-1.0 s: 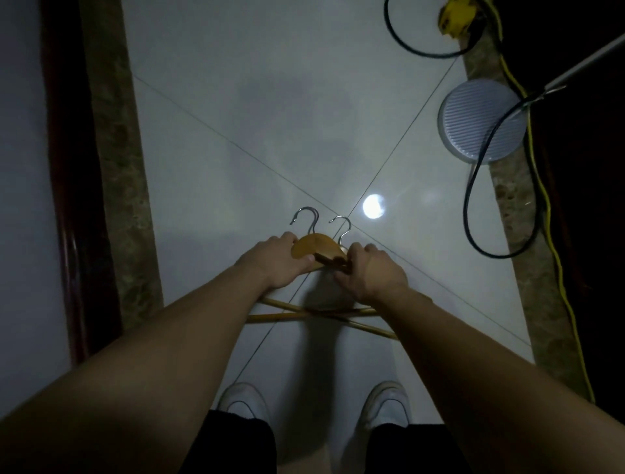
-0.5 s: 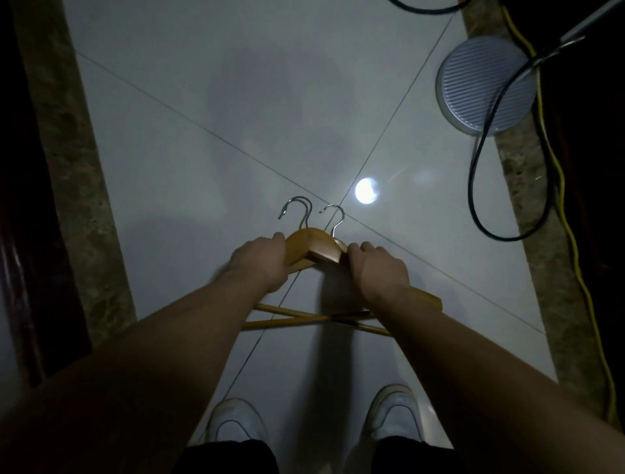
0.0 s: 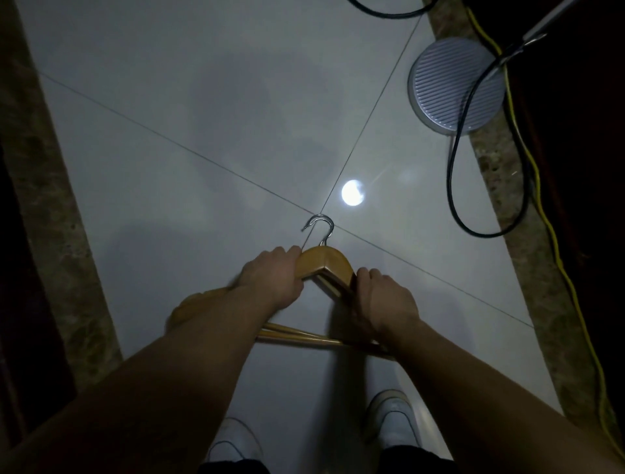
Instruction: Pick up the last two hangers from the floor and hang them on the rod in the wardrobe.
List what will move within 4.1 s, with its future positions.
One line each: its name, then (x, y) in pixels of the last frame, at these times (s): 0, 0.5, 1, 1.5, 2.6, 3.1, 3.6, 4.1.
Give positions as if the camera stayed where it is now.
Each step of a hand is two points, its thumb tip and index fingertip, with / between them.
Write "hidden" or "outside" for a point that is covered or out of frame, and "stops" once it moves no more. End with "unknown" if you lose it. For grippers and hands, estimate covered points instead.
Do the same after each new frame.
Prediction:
bunch of wooden hangers: (320, 274) (316, 276) (313, 232) hidden hidden hidden hidden hidden
left hand: (300, 275)/(296, 256) (291, 284)/(288, 265) (287, 245)/(270, 224) unknown
right hand: (349, 299)/(359, 281) (340, 301)/(347, 271) (342, 269)/(351, 231) unknown

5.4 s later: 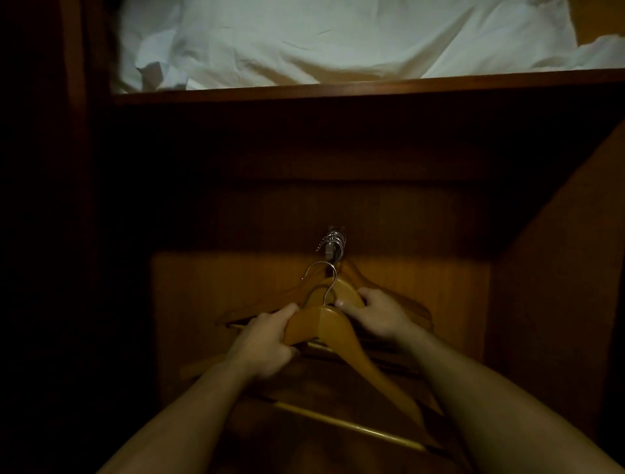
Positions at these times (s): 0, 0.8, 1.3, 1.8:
bunch of wooden hangers: (324, 326) (334, 296) (331, 301) (324, 305)
left hand: (300, 352)/(308, 324) (307, 310)/(313, 291) (305, 320)/(306, 298) (293, 311)/(280, 284)
right hand: (335, 299)/(346, 299) (340, 290)/(354, 299) (336, 304)/(354, 312) (345, 308)/(375, 330)

